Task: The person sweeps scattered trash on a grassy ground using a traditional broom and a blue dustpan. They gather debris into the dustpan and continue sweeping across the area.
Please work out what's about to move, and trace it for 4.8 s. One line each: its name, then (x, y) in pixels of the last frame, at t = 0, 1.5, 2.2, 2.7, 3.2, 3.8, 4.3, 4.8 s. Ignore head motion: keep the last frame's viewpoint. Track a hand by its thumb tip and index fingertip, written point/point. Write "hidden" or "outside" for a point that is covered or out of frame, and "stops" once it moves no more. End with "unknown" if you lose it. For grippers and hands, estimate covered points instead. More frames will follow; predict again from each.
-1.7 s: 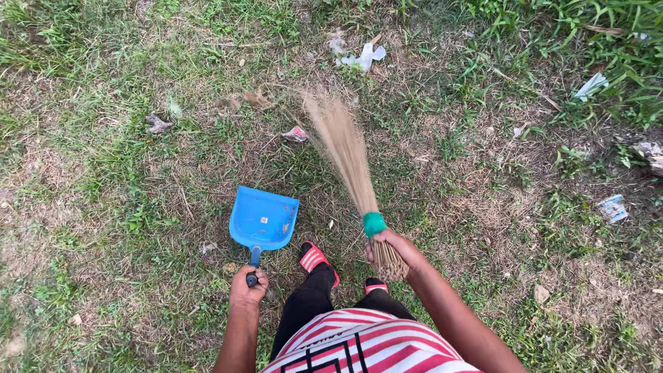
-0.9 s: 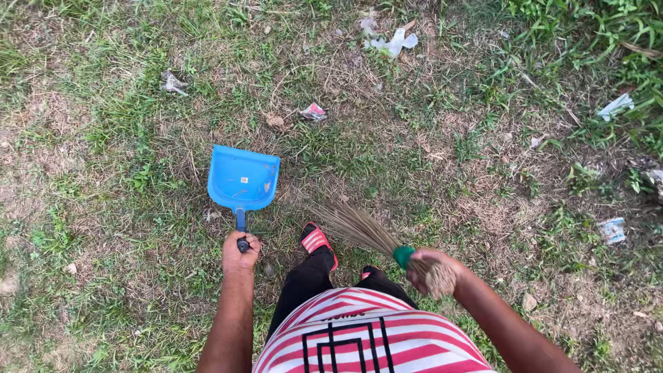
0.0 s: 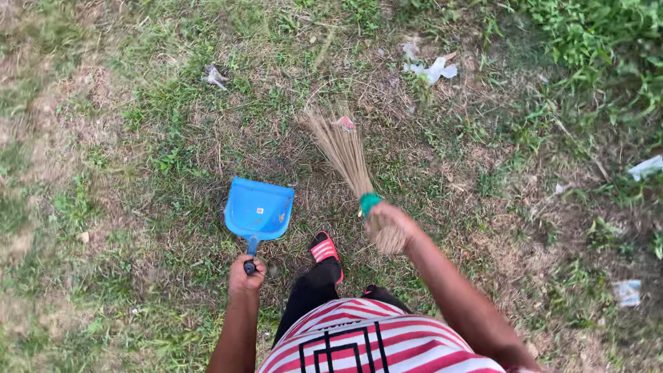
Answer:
straw broom with green binding: (357, 181) (492, 105) (514, 80) (487, 69) (509, 51) (461, 63) (434, 73) (456, 56)
blue dustpan: (258, 211) (349, 135) (388, 93) (368, 90) (352, 80) (345, 75) stops
small red snack wrapper: (344, 123) (430, 39) (464, 18) (434, 26) (389, 19) (368, 37) stops
crumpled white plastic: (434, 70) (472, 46) (457, 27) (450, 27) (445, 3) (436, 5) (422, 13) outside
left hand: (251, 250)/(252, 250) (336, 162)/(337, 164) (367, 124)/(367, 128) (353, 113)/(353, 118) (338, 103)/(337, 105) (330, 97)/(329, 98) (328, 97)/(331, 103) (326, 92)/(329, 98)
right hand: (374, 208)/(369, 208) (515, 159)/(509, 149) (544, 118)/(530, 130) (483, 101)/(477, 110) (538, 85)/(527, 76) (515, 94)/(493, 91) (441, 102)/(438, 103) (500, 96)/(487, 90)

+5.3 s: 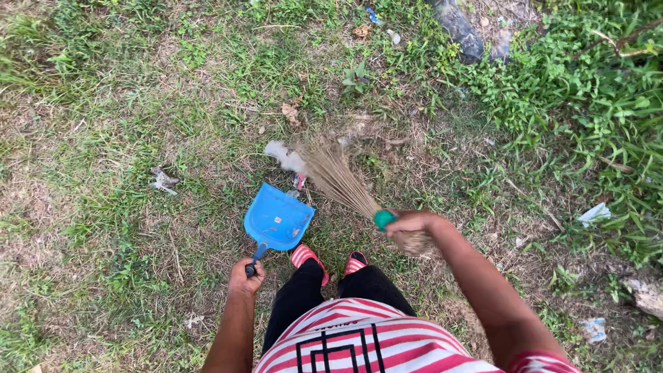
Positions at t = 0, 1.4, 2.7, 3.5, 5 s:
straw broom with green binding: (358, 199) (364, 189) (320, 152) (338, 193) (180, 204)
blue dustpan: (278, 220) (259, 219) (239, 244) (243, 271) (188, 332)
small red snack wrapper: (299, 180) (252, 194) (239, 203) (230, 270) (179, 331)
crumpled white plastic: (285, 156) (192, 218) stops
left hand: (253, 254)/(255, 254) (243, 252)/(249, 252) (225, 283)/(235, 280) (231, 310)/(236, 307) (187, 359)/(191, 357)
right hand: (388, 236)/(380, 218) (383, 222)/(386, 204) (343, 187)/(344, 174) (396, 228)/(382, 196) (218, 230)/(216, 209)

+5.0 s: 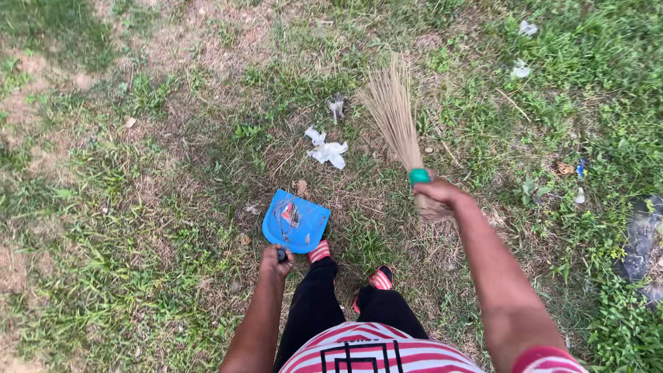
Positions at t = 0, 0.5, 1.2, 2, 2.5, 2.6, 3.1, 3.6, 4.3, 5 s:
straw broom with green binding: (406, 148) (397, 208) (372, 223) (383, 240) (505, 224) (537, 222) (656, 234) outside outside outside
blue dustpan: (295, 223) (291, 221) (286, 230) (306, 217) (432, 143) (463, 141) (603, 142) outside (648, 103) (639, 108)
small red snack wrapper: (290, 214) (284, 212) (281, 223) (300, 208) (426, 130) (455, 129) (589, 129) (656, 126) (640, 100) (633, 104)
crumpled white plastic: (327, 150) (302, 193) (301, 214) (307, 201) (394, 136) (411, 132) (510, 132) (561, 152) (531, 144) (528, 145)
small blue wrapper: (580, 169) (580, 169) (580, 169) (580, 169) (580, 169) (580, 169) (580, 169) hidden hidden (614, 153)
orange-brown dry leaf: (565, 168) (565, 168) (565, 168) (565, 168) (565, 168) (565, 168) (565, 168) hidden hidden (565, 145)
left hand: (276, 237)/(280, 240) (268, 251)/(272, 251) (268, 250)/(270, 249) (305, 233)/(306, 236) (410, 179)/(408, 182) (437, 171)/(435, 174) (551, 152)/(546, 154) (626, 121)/(619, 123) (628, 98)/(620, 101) (619, 104)/(612, 107)
right hand: (413, 190)/(416, 175) (454, 243)/(433, 220) (419, 260)/(400, 238) (420, 300)/(411, 264) (515, 293)/(522, 260) (541, 293)/(548, 261) (634, 292)/(645, 277) outside outside outside

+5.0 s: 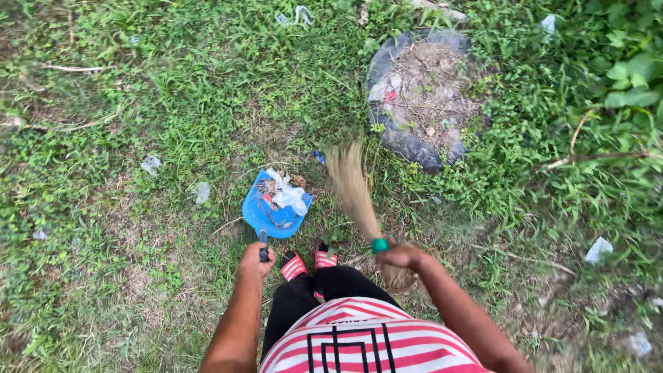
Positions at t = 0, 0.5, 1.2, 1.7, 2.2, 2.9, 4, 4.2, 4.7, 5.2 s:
straw broom with green binding: (363, 214) (369, 220) (298, 192) (224, 190) (191, 229) (160, 232) (121, 146) (119, 147) (74, 173) (104, 127)
blue dustpan: (276, 207) (275, 212) (211, 245) (138, 279) (134, 278) (104, 278) (72, 229) (71, 227) (44, 210) (58, 107)
crumpled white plastic: (288, 194) (262, 211) (201, 251) (130, 285) (122, 292) (93, 289) (61, 237) (60, 235) (33, 220) (42, 116)
clear plastic scrap: (201, 192) (201, 192) (201, 192) (201, 192) (189, 249) (178, 239) (153, 221) (154, 221) hidden hidden
clear plastic scrap: (151, 164) (151, 164) (151, 164) (151, 164) (151, 164) (151, 164) (73, 183) (78, 181) (89, 203) (112, 113)
orange-brown dry leaf: (297, 181) (266, 206) (216, 242) (164, 275) hidden hidden hidden hidden hidden hidden
left hand: (266, 238)/(267, 241) (271, 248)/(274, 251) (200, 298)/(203, 301) (144, 310)/(147, 311) (131, 308)/(137, 305) (94, 319)/(101, 314) (58, 256)/(66, 254) (59, 252)/(66, 251) (45, 239)/(46, 239) (39, 163)/(43, 168)
right hand: (376, 259)/(378, 242) (394, 269)/(395, 238) (305, 241)/(310, 233) (268, 222)/(263, 189) (239, 240)/(237, 215) (205, 256)/(206, 226) (163, 152)/(157, 131) (144, 171)/(160, 161) (106, 196)/(119, 174) (125, 185)/(153, 148)

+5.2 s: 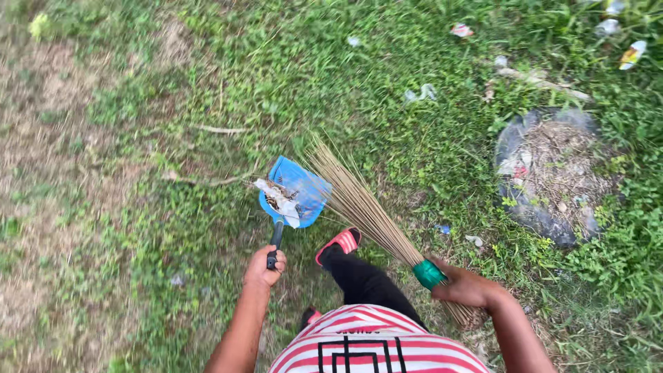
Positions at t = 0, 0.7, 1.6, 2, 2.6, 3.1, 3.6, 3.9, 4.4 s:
straw broom with green binding: (385, 231) (476, 122) (476, 71) (453, 59) outside outside outside (410, 29) outside
blue dustpan: (293, 194) (386, 90) (391, 54) (392, 50) (360, 31) (337, 28) (337, 33) (336, 49) (338, 49)
crumpled white plastic: (281, 201) (374, 92) (380, 53) (382, 48) (350, 33) (329, 30) (329, 34) (328, 51) (329, 51)
twisted clear plastic strip: (420, 94) hidden (414, 42) (416, 34) (377, 2) outside outside outside (349, 41)
clear plastic scrap: (353, 41) (353, 41) (353, 41) (353, 41) (353, 41) (359, 18) (349, 17) stops
left hand: (275, 243)/(276, 247) (356, 115)/(355, 119) (377, 62)/(375, 65) (373, 53)/(375, 58) (332, 45)/(334, 53) (326, 45)/(327, 52) (316, 53)/(315, 61) (323, 66)/(323, 76) (326, 66)/(326, 74)
right hand: (430, 295)/(428, 252) (498, 175)/(505, 158) (514, 93)/(506, 102) (463, 79)/(470, 86) outside outside (454, 8)/(455, 6) (434, 40)/(436, 45) (417, 5)/(417, 0)

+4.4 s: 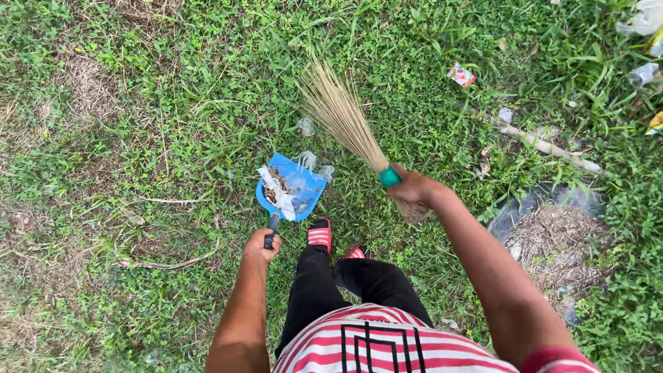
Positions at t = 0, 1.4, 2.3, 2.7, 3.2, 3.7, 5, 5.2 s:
straw broom with green binding: (363, 145) (457, 227) (558, 112) (624, 154) (589, 144) (565, 116) (591, 65) (559, 61)
blue dustpan: (290, 189) (383, 143) (470, 72) (477, 67) (486, 66) (479, 66) (485, 10) (467, 10)
crumpled white plastic: (279, 194) (366, 146) (455, 69) (466, 60) (475, 58) (466, 60) (471, 3) (454, 3)
red and white packet: (461, 76) (461, 76) (545, 25) (494, 41) (503, 42) (495, 44) outside outside
wooden stick: (549, 148) (549, 148) (564, 139) stops
small pale plastic cup: (506, 115) (506, 115) (506, 115) (621, 53) (576, 37) (524, 17) outside outside
left hand: (274, 224)/(276, 227) (334, 190)/(333, 195) (443, 84)/(442, 88) (444, 78)/(441, 85) (453, 68)/(453, 74) (442, 67)/(439, 75) (429, 23)/(425, 30) (414, 23)/(409, 30)
right hand: (387, 196)/(391, 162) (476, 309)/(487, 270) (570, 162)/(566, 149) (653, 223)/(641, 204) (606, 207)/(592, 196) (555, 154)/(558, 149) (610, 128)/(605, 120) (574, 108)/(563, 102)

